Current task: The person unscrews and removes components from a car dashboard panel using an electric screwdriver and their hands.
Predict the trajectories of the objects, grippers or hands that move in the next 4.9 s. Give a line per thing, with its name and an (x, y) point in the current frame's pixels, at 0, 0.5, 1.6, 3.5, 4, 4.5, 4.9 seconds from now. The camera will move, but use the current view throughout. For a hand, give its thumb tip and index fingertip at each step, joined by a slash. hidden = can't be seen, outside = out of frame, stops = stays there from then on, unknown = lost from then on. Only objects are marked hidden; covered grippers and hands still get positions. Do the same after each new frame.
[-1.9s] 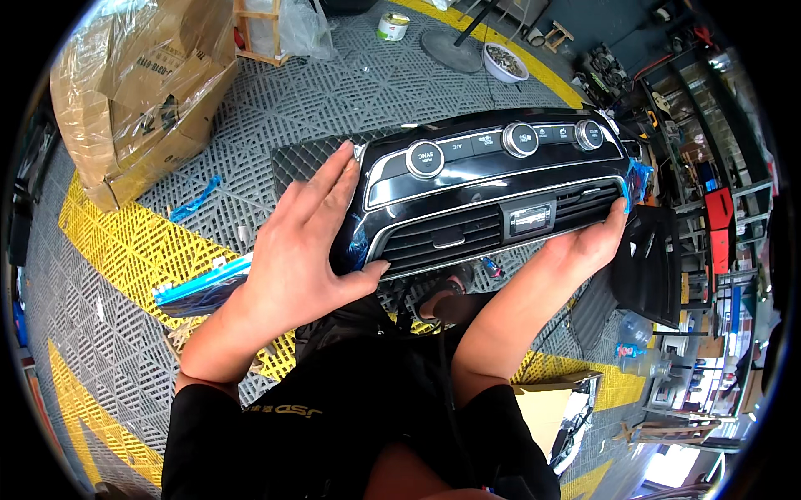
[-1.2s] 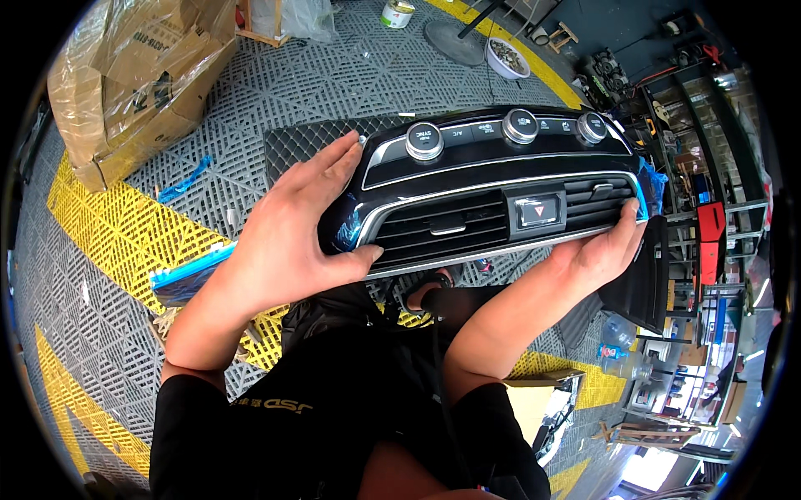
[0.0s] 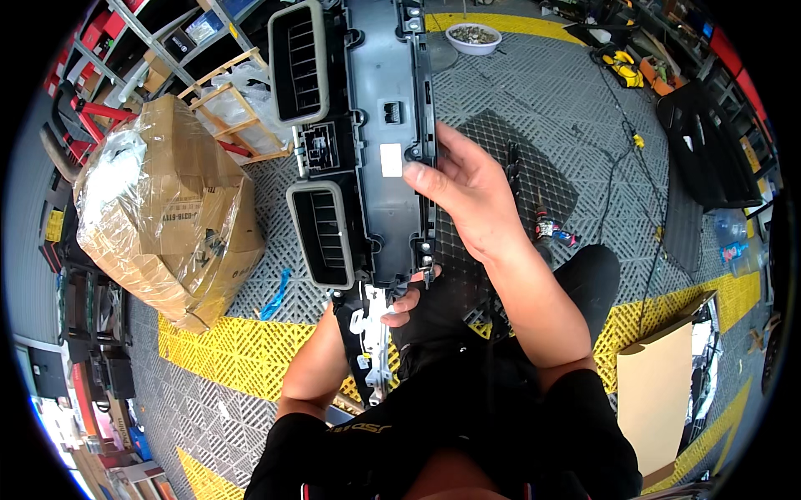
black car dashboard panel with vents and knobs: (363, 156) (341, 203) (326, 231) (406, 233) (396, 235) (393, 250) (385, 252)
left hand: (375, 252)/(423, 269) (289, 270)/(355, 211) (289, 281)/(338, 244) (299, 312)/(351, 263) (310, 325)/(345, 263) (317, 334)/(345, 270) (322, 337)/(353, 278)
right hand: (406, 170)/(413, 121) (375, 236)/(395, 173) (385, 238)/(380, 192) (466, 217)/(481, 189) (440, 259)/(462, 258) (443, 296)/(447, 279) (435, 292)/(438, 282)

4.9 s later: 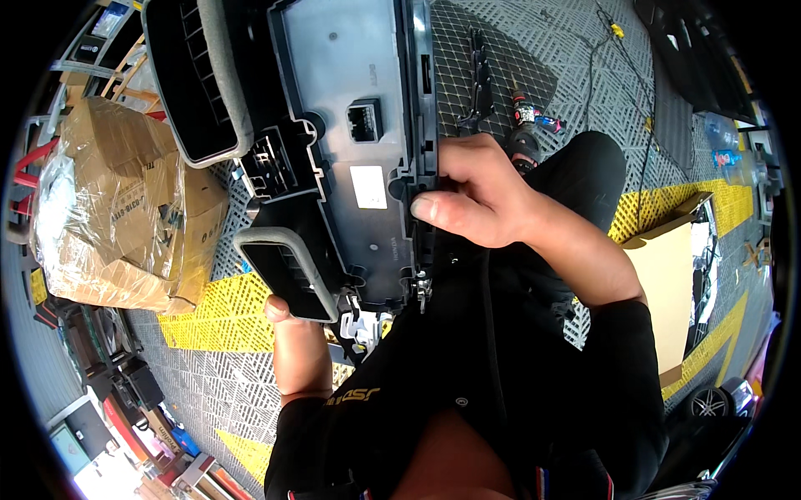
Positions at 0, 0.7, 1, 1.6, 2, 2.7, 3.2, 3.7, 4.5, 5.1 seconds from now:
black car dashboard panel with vents and knobs: (335, 169) (348, 146) (356, 149) (366, 134) (358, 127) (537, 167) (575, 229) (572, 217) (573, 208) (585, 205)
left hand: (286, 297)/(309, 209) (287, 270)/(313, 199) (295, 251)/(332, 188) (279, 207)/(334, 165) (260, 205)/(326, 166) (419, 161)/(483, 154) (524, 193)/(538, 243) (564, 201)/(560, 187) (569, 165)/(560, 169) (574, 202)/(577, 170)
right hand: (412, 211)/(415, 193) (424, 154)/(406, 146) (430, 163)/(414, 148) outside outside (613, 203)/(616, 141) (628, 247)/(632, 189) (602, 237)/(605, 202) (601, 178)/(593, 180) (612, 202)/(611, 183)

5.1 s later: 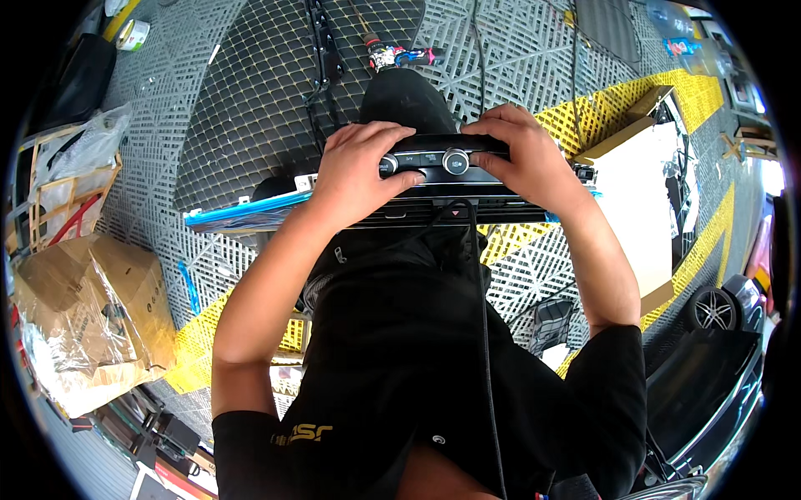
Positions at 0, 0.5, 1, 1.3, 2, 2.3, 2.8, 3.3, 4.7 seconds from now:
black car dashboard panel with vents and knobs: (432, 179) (424, 197) (414, 219) (413, 218) (393, 222) (382, 223) (279, 210) (176, 273) (253, 153)
left hand: (414, 179)/(408, 131) (413, 207)/(406, 165) (412, 235)/(408, 199) (412, 236)/(401, 204) (385, 252)/(388, 178) (348, 250)/(338, 203) (274, 288)/(238, 249) (213, 378)/(169, 352) (250, 193)/(258, 186)
right hand: (480, 159)/(471, 130) (482, 190)/(471, 165) (442, 236)/(439, 201) (438, 234)/(435, 202) (445, 241)/(448, 187) (445, 234)/(446, 180) (343, 200)/(263, 148) unknown

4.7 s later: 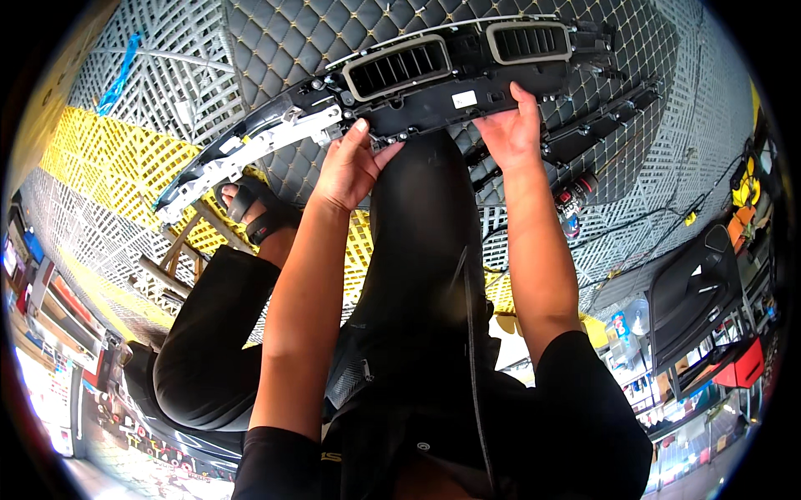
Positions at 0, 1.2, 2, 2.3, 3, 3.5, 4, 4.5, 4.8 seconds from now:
black car dashboard panel with vents and knobs: (432, 90) (434, 71) stops
cordless electric screwdriver with long bit: (572, 197) (572, 197) (589, 240) (618, 334) (614, 264) (625, 251) (589, 252) (638, 158) (659, 168)
left hand: (361, 120)/(372, 114) (366, 98)/(369, 102) (382, 116)/(391, 107) (399, 111)/(404, 107) (397, 107)/(413, 109) stops
right hand: (516, 83)/(492, 77) (531, 134)/(534, 132) (576, 251)/(592, 232) (586, 342)/(602, 326) (591, 293)/(593, 264) (600, 278)/(610, 249) (572, 285)/(586, 249) (648, 248)/(636, 190) (651, 250)/(642, 190)

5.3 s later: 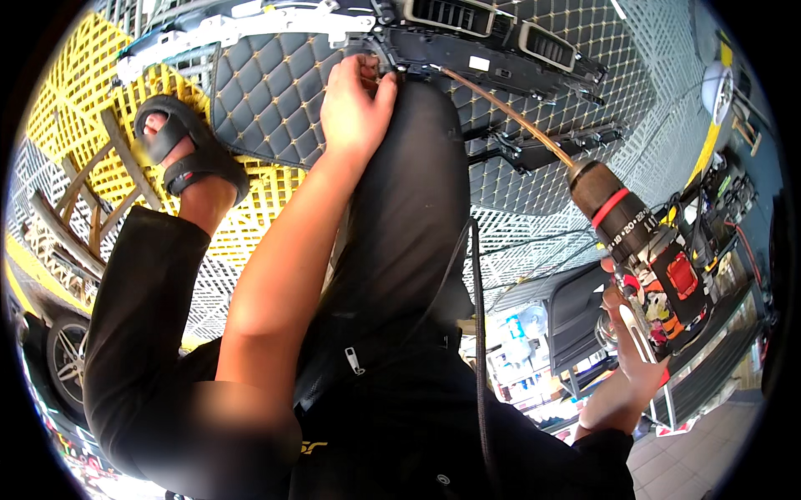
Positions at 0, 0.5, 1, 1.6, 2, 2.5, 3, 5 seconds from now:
cordless electric screwdriver with long bit: (651, 260) (631, 310) (651, 258) (653, 247) (655, 246) (680, 214) (671, 235) (532, 193)
small screw: (436, 67) (498, 121) hidden hidden hidden hidden hidden hidden
small screw: hidden hidden (536, 96) (536, 96) (536, 96) (533, 96) (533, 96) (507, 94)
left hand: (393, 78)/(375, 65) (474, 119)/(485, 106) (462, 99)/(475, 92) (466, 98)/(474, 90) (463, 96)/(472, 84) (439, 74)/(449, 47) (447, 70)/(455, 49) (356, 38)/(351, 32)
right hand: (613, 290)/(631, 253) (589, 330)/(605, 302) (620, 271)/(631, 257) (624, 262)/(637, 246) (626, 261)/(640, 245) (651, 245)/(662, 224) (641, 272)/(662, 244) (526, 98)/(532, 98)

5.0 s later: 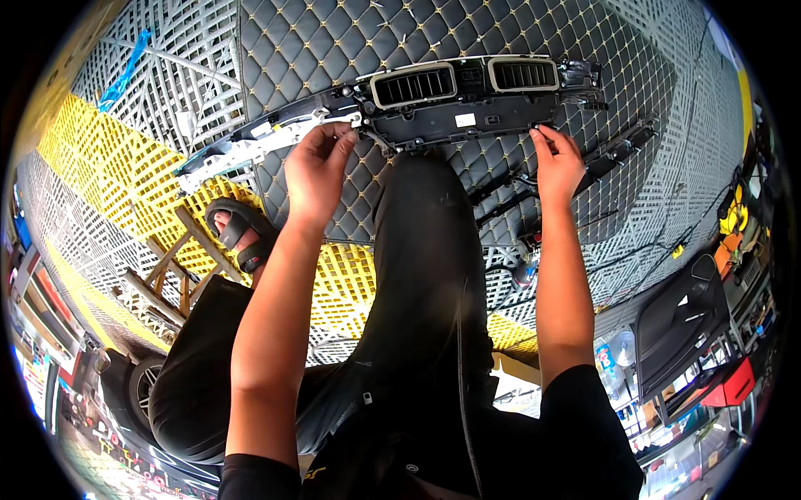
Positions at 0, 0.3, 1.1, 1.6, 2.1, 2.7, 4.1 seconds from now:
black car dashboard panel with vents and knobs: (438, 109) (438, 109) (438, 109) (436, 107) (435, 96) (444, 200) (261, 447)
small screw: (533, 126) (531, 127) (466, 35) hidden hidden hidden hidden
left hand: (351, 135)/(347, 130) (342, 123)/(338, 115) (346, 66)/(341, 45) (370, 155)/(382, 106) (362, 119)/(387, 94) (288, 283)/(306, 205) (249, 459)/(240, 435)
right hand: (535, 132)/(542, 129) (529, 132)/(537, 128) (479, 22)/(485, 21) (503, 130)/(489, 131) (484, 130)/(489, 117) (536, 263)/(530, 245) (298, 494)/(252, 477)

